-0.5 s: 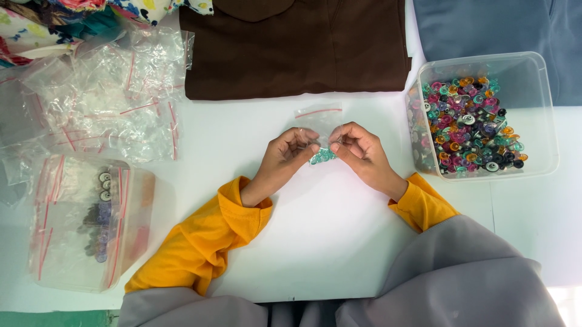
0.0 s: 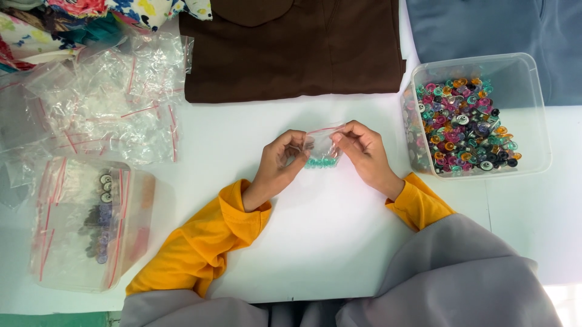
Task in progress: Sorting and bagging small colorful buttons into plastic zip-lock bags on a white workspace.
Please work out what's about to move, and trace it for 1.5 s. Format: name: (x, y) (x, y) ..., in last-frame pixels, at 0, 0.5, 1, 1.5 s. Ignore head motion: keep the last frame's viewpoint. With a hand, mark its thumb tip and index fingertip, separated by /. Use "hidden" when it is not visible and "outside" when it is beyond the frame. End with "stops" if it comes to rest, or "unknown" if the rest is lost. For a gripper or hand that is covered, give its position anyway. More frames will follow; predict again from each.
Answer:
small zip-lock bag of teal buttons: (322, 148) (319, 155) (320, 157) (315, 160)
left hand: (309, 151)/(313, 142) (301, 136)/(301, 138) stops

